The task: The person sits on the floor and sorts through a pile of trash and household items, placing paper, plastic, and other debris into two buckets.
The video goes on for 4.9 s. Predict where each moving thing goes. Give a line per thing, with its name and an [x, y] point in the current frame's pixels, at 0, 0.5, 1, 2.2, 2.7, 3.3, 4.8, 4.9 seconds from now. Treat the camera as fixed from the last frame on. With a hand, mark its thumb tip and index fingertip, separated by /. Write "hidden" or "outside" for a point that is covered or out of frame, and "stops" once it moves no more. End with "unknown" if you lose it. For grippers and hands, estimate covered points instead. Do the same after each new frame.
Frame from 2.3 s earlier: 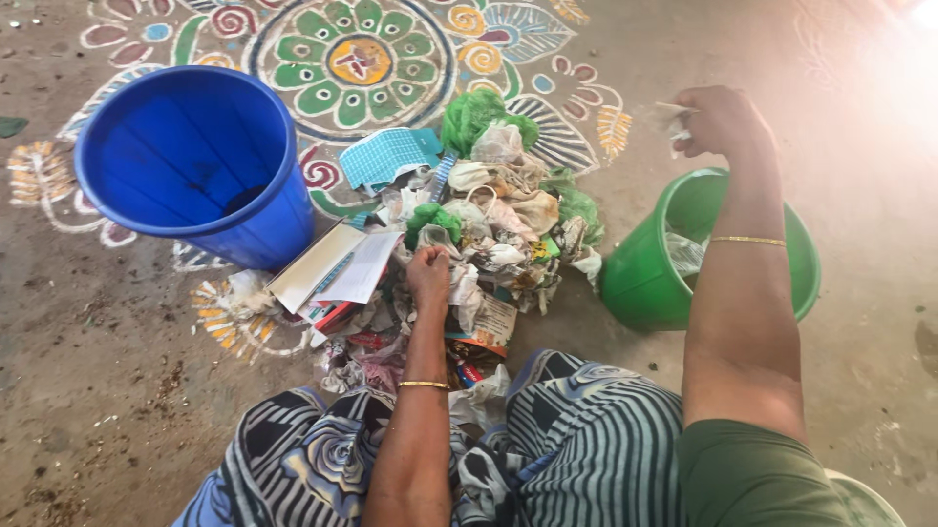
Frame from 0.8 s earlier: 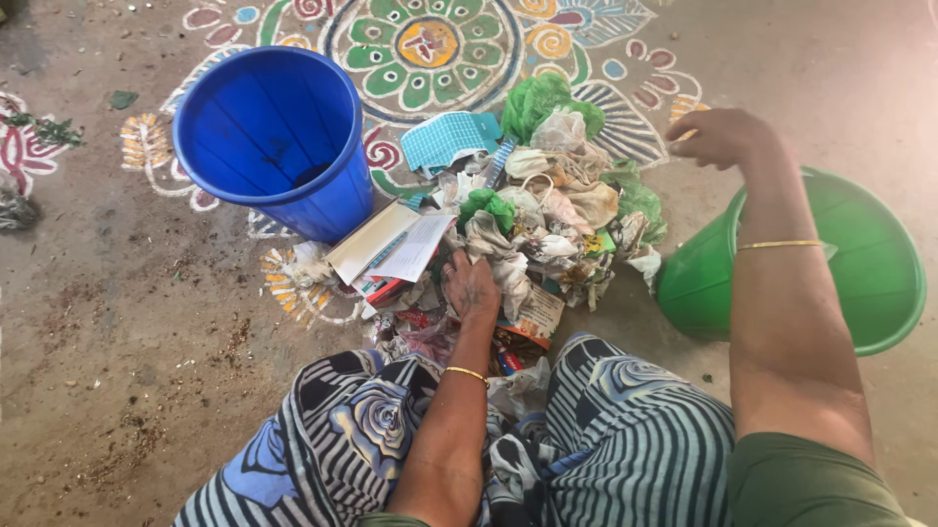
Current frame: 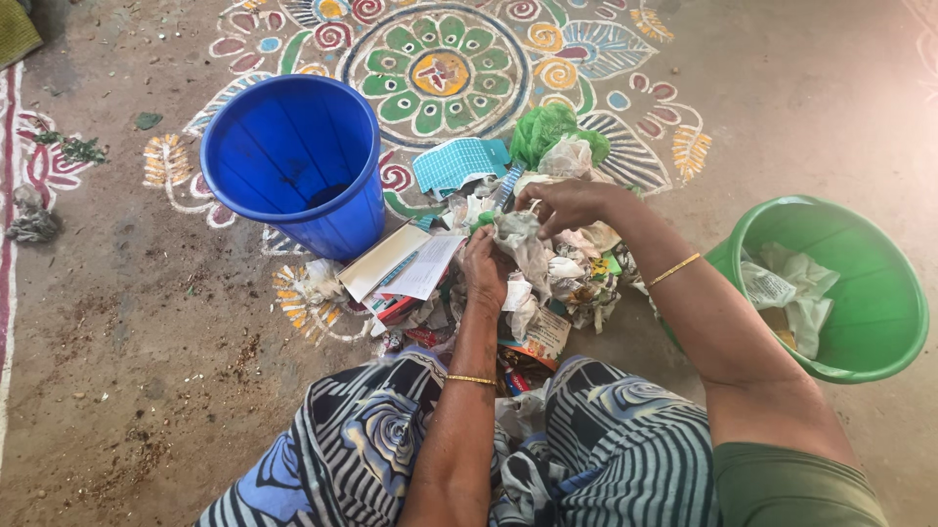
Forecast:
crumpled grey tissue: [523, 243] [525, 240] [527, 238] [502, 230] [530, 223] [575, 200] [772, 251] [772, 250]
crumpled off-white tissue: [519, 303] [519, 303] [519, 303] [519, 303] [519, 303] [519, 303] [544, 288] [546, 278]
left hand: [490, 231]/[497, 228] [528, 235]/[495, 214] [496, 229]/[500, 226] [505, 226]/[515, 221] [518, 226]/[510, 212] [525, 240]/[523, 230] [534, 274]/[539, 274] [533, 268]/[538, 267]
right hand: [544, 236]/[525, 210] [541, 218]/[538, 211] [559, 219]/[546, 198] [530, 243]/[494, 200] [549, 217]/[531, 215] [578, 188]/[555, 190] [782, 239]/[777, 228] [781, 240]/[775, 226]

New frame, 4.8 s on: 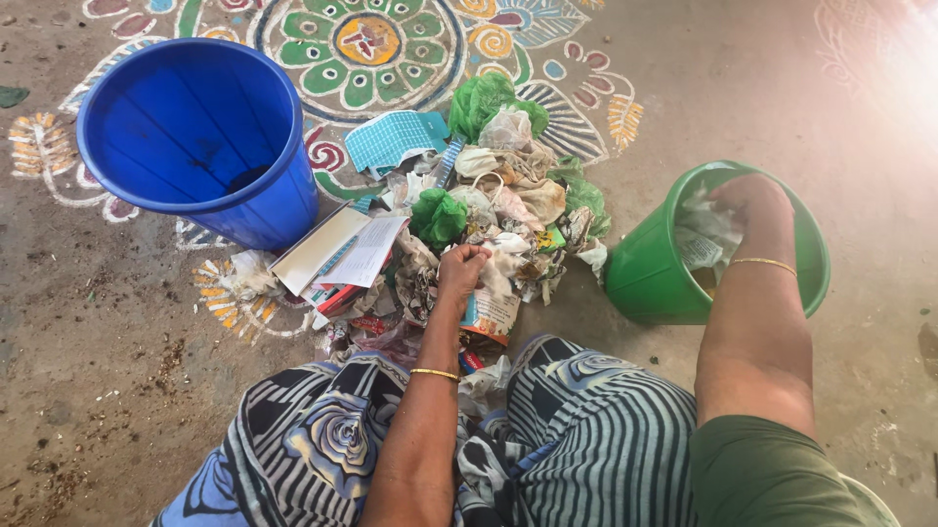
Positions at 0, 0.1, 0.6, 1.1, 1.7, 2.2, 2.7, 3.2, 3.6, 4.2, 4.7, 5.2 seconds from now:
crumpled grey tissue: [709, 222] [709, 222] [701, 230] [710, 232] [727, 234] stops
crumpled off-white tissue: [495, 274] [497, 264] [497, 247] [504, 227] [496, 209] [503, 210] [490, 218] [497, 218] [494, 196] [473, 201] [470, 212] [479, 193]
left hand: [484, 257]/[490, 257] [483, 252]/[488, 251] [478, 241]/[476, 224] [479, 225]/[481, 216] [468, 213]/[465, 204] [473, 210]/[476, 207] [452, 208]/[461, 205] [474, 211]/[471, 199] [489, 224]/[484, 211] [466, 216]/[457, 202] [481, 216]/[464, 192] [460, 213]/[452, 202]
right hand: [717, 211]/[713, 200] [717, 212]/[711, 199] [708, 217]/[700, 207] [622, 147]/[607, 128] [518, 188]/[510, 180] [512, 182]/[503, 179] [499, 207]/[485, 193] [498, 178]/[489, 175] [514, 162]/[504, 157] [514, 210]/[475, 177] [487, 205]/[482, 197] [508, 177]/[493, 164]

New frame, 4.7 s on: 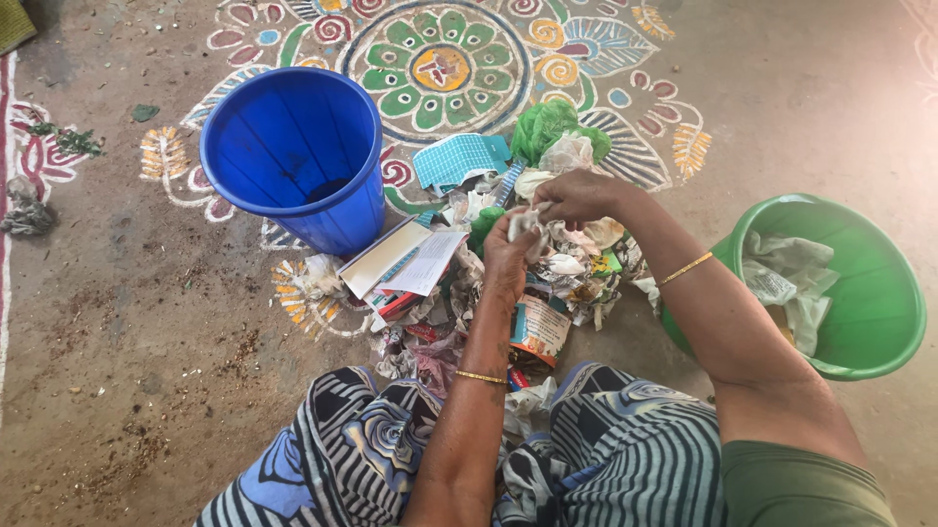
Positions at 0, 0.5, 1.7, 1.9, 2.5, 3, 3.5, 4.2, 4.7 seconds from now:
crumpled off-white tissue: [529, 224] [539, 206] [771, 237] [773, 253] [756, 248] [769, 268] stops
thin crumpled white wrapper: [528, 405] [528, 405] [528, 405] [528, 405] [528, 405] [528, 405] [528, 405] [573, 272] [538, 218]
left hand: [538, 229]/[523, 206] [517, 226]/[510, 216] [518, 223]/[522, 224] [520, 228]/[524, 227] [528, 233]/[532, 233] [512, 232]/[515, 230] [504, 226]/[509, 227] [528, 224]/[525, 221] [514, 225]/[516, 218]
right hand: [545, 219]/[540, 212] [566, 194]/[552, 181] [776, 266]/[774, 237] [737, 291]/[738, 252] [723, 267]/[724, 238] [762, 269]/[767, 237] [547, 353]/[530, 343] [587, 255]/[582, 248] [559, 212]/[551, 192]

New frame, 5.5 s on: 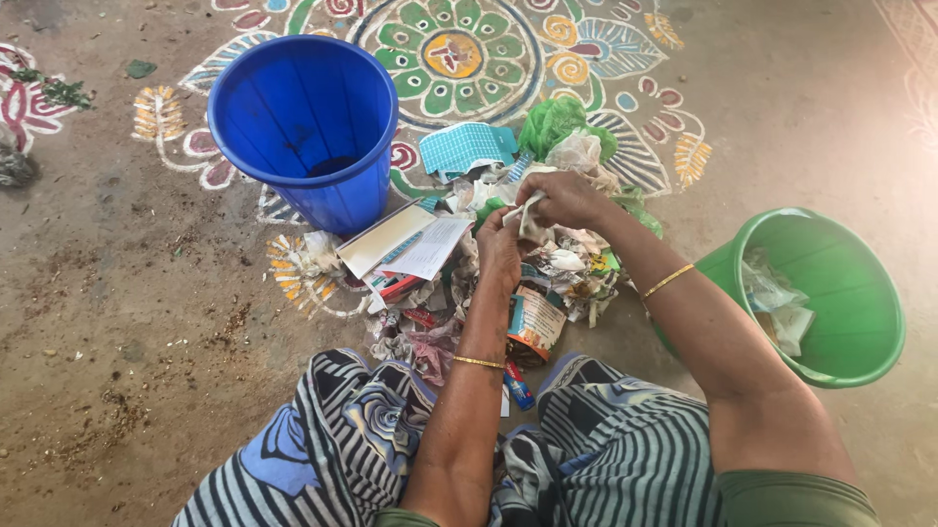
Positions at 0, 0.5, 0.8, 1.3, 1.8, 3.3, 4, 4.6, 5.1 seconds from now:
thin crumpled white wrapper: [528, 215] [527, 221] [563, 192] [791, 166] [755, 287] [773, 258] stops
orange-edged printed leaflet: [536, 321] [536, 321] [536, 321] [536, 321] [536, 321] [554, 300] [551, 240] [552, 216] [568, 207]
left hand: [520, 213]/[520, 207] [520, 216]/[518, 215] [532, 217]/[531, 210] [536, 229]/[538, 230] [530, 237]/[531, 236] [543, 319]/[549, 306] [522, 237]/[527, 232] [522, 226]/[514, 218] [530, 214]/[535, 206]
right hand: [532, 212]/[523, 203] [536, 219]/[522, 205] [578, 185]/[559, 179] [788, 182]/[801, 179] [745, 272]/[743, 258] [590, 235]/[580, 215] [590, 231]/[576, 198] [577, 205]/[574, 195] [585, 179]/[577, 177]

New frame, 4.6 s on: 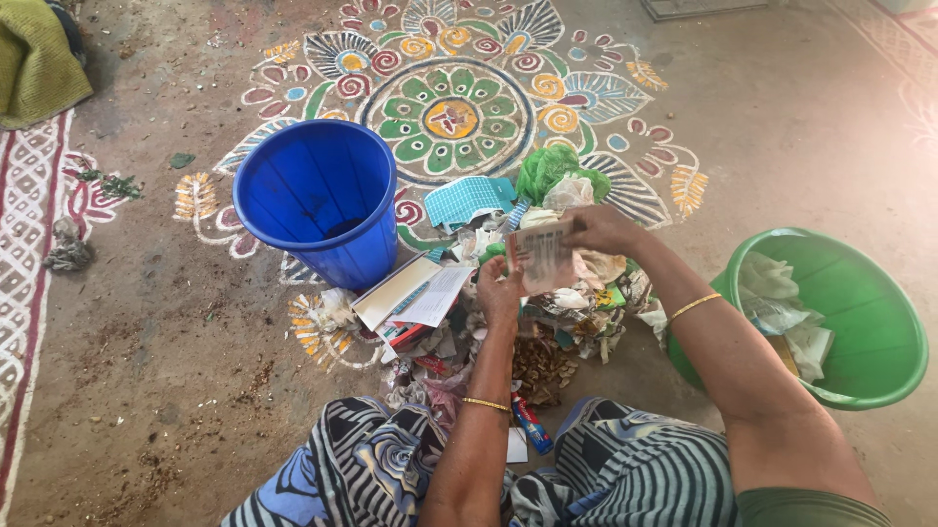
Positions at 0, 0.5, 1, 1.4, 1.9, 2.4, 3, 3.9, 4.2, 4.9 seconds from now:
orange-edged printed leaflet: [542, 256] [553, 247] [540, 245] [534, 239] [515, 232] [521, 238] [570, 206] [749, 295] [732, 282] [761, 313]
left hand: [517, 268]/[509, 261] [521, 256]/[526, 249] [515, 260]/[518, 253] [515, 255]/[517, 252] [510, 253]/[514, 251] [503, 255]/[504, 250] [519, 251]/[520, 245] [506, 265]/[509, 266] [515, 267]/[518, 268] [486, 262]/[486, 258]
right hand: [564, 244]/[561, 235] [567, 219]/[561, 218] [560, 233]/[559, 213] [546, 234]/[551, 200] [520, 270]/[541, 199] [551, 237]/[543, 202] [567, 221]/[551, 204] [724, 316]/[717, 294] [720, 318]/[715, 296] [727, 297]/[729, 271]

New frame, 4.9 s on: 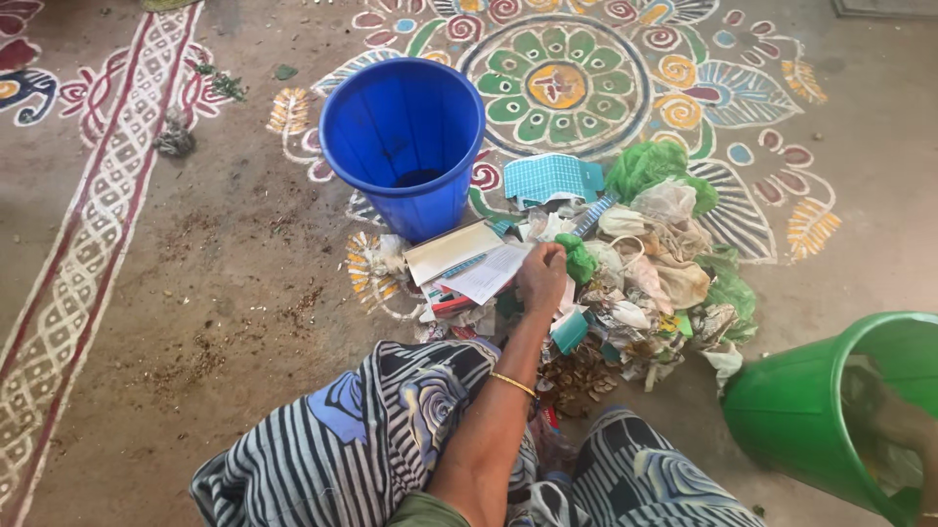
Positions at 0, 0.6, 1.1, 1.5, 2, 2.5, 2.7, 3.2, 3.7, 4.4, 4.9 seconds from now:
orange-edged printed leaflet: [871, 410] [909, 409] stops
cream folded card: [450, 253] [462, 265] [472, 253] [542, 198] [616, 165] [635, 165] [642, 162] [647, 157] [648, 160] [646, 148] [647, 184]
left hand: [560, 254]/[561, 249] [478, 261]/[464, 246] [468, 261]/[459, 250] [508, 205]/[507, 192] [592, 201]/[591, 183] [612, 202]/[612, 185] [618, 200]/[618, 185] [648, 207]/[625, 182] [623, 203]/[621, 181] [665, 224]/[670, 210] [616, 211]/[610, 192]
right hand: [821, 371]/[834, 342] [819, 319]/[829, 277] [659, 199]/[657, 151] [649, 206]/[643, 164] [645, 206]/[660, 147] [643, 199]/[687, 113] [646, 195]/[693, 112] [649, 191]/[697, 104] [672, 187]/[705, 106] [650, 170]/[644, 154] [669, 176]/[660, 147]

